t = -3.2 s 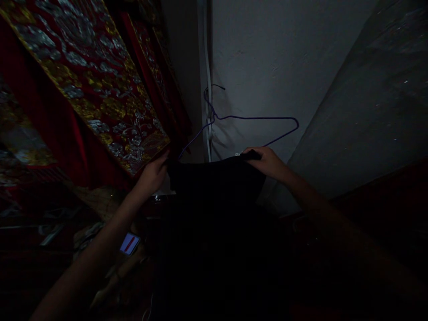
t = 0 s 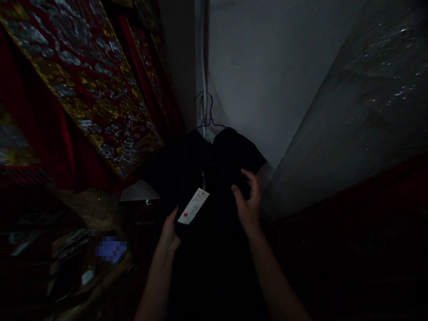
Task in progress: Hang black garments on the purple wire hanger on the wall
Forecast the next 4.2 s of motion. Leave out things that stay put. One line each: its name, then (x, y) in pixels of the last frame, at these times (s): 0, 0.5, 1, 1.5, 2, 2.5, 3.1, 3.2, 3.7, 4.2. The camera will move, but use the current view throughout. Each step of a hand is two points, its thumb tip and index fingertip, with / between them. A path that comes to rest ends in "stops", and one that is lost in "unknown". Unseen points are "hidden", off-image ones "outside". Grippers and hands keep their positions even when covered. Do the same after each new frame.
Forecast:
black short-sleeved dress: hidden (204, 223) (207, 221) (210, 218) (208, 210) (212, 219) (201, 224) (203, 231) (209, 272) (211, 240)
right hand: (235, 185)/(241, 172) (209, 212)/(208, 217) (207, 226)/(215, 246) (208, 225)/(210, 238) (213, 141)/(215, 151) (213, 147)/(214, 159) (214, 195)/(213, 207) (219, 197)/(218, 208) (198, 219)/(195, 208) (222, 165)/(215, 158)

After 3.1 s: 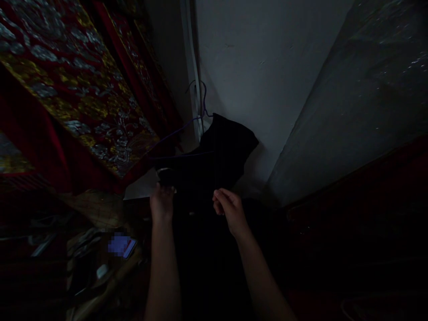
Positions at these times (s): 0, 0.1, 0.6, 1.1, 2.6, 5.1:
black short-sleeved dress: (202, 218) (205, 225) (212, 264) (213, 233) (211, 229) (213, 204)
right hand: (214, 189)/(213, 200) (219, 190)/(218, 201) (199, 213)/(195, 203) (220, 157)/(212, 150) (227, 152)/(231, 159) (266, 131)/(250, 136)

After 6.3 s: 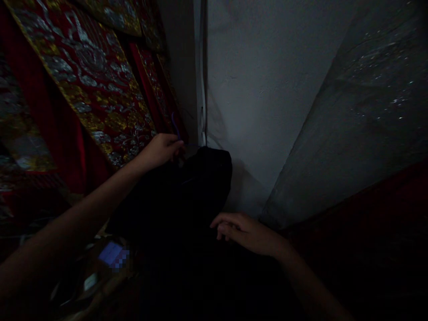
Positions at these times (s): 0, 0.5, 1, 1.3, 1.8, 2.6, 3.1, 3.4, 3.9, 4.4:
black short-sleeved dress: (184, 223) (198, 220) (196, 225) (203, 218) (205, 218) (205, 219) (206, 218) (202, 225) (201, 222) (196, 237)
purple wire hanger: (179, 143) (207, 136) (203, 139) stops
left hand: (183, 143)/(181, 151) (209, 130)/(208, 137) (201, 155)/(202, 145) (197, 218)/(197, 210) (208, 215)/(208, 216) (207, 216)/(210, 216) (208, 210)/(209, 211) (199, 170)/(202, 161) (198, 158)/(199, 160) (159, 180)/(160, 182)
right hand: (216, 226)/(211, 230) (202, 214)/(202, 229) (204, 202)/(202, 214) (199, 211)/(203, 225) (206, 210)/(206, 221) (205, 210)/(205, 219) (206, 155)/(204, 164) (206, 159)/(204, 169) (203, 166)/(201, 176) (203, 202)/(203, 213)

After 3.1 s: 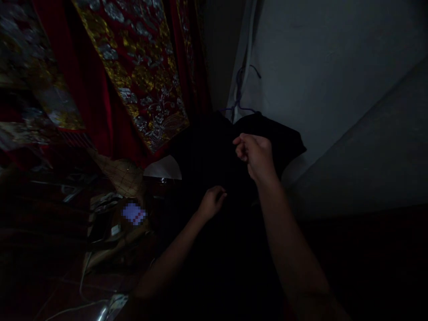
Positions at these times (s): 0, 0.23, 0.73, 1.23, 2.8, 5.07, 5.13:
black short-sleeved dress: (227, 201) (227, 207) (223, 204) (215, 216) (211, 217) (228, 198) (228, 198)
left hand: (227, 193)/(228, 193) (230, 150)/(234, 140) (231, 135)/(231, 138) (181, 155)/(182, 156) (196, 175)/(197, 180) (210, 114)/(205, 115) (212, 113)/(205, 116)
right hand: (241, 133)/(237, 143) (241, 137)/(236, 148) (232, 146)/(228, 156) (228, 184)/(225, 195) (247, 142)/(253, 153) (313, 128)/(292, 134) (332, 120)/(300, 127)

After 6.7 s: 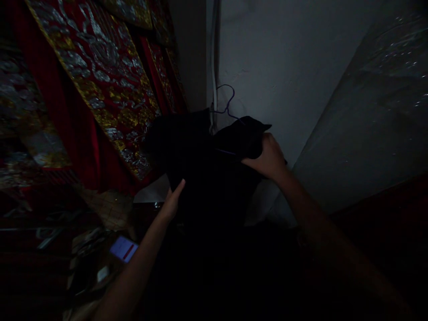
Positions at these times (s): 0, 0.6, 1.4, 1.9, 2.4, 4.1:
black short-sleeved dress: (211, 205) (221, 220) (217, 221) (215, 223) (218, 221) (212, 234)
purple wire hanger: (227, 116) (220, 136) stops
right hand: (242, 159)/(253, 135) (245, 174)/(248, 159) (226, 201)/(226, 208) (226, 203)/(226, 209) (218, 208)/(218, 218) (223, 202)/(221, 211)

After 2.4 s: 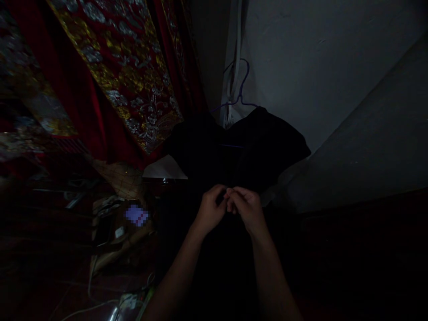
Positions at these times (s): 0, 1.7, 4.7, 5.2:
black short-sleeved dress: (227, 201) (219, 212) (245, 185) (210, 219)
purple wire hanger: (239, 105) (239, 105) (269, 79) (221, 151)
left hand: (226, 194)/(226, 190) (189, 168)/(190, 173) (206, 109)/(205, 103) (226, 152)/(224, 162)
right hand: (229, 189)/(227, 198) (234, 183)/(231, 192) (337, 112)/(317, 117) (250, 235)/(232, 215)

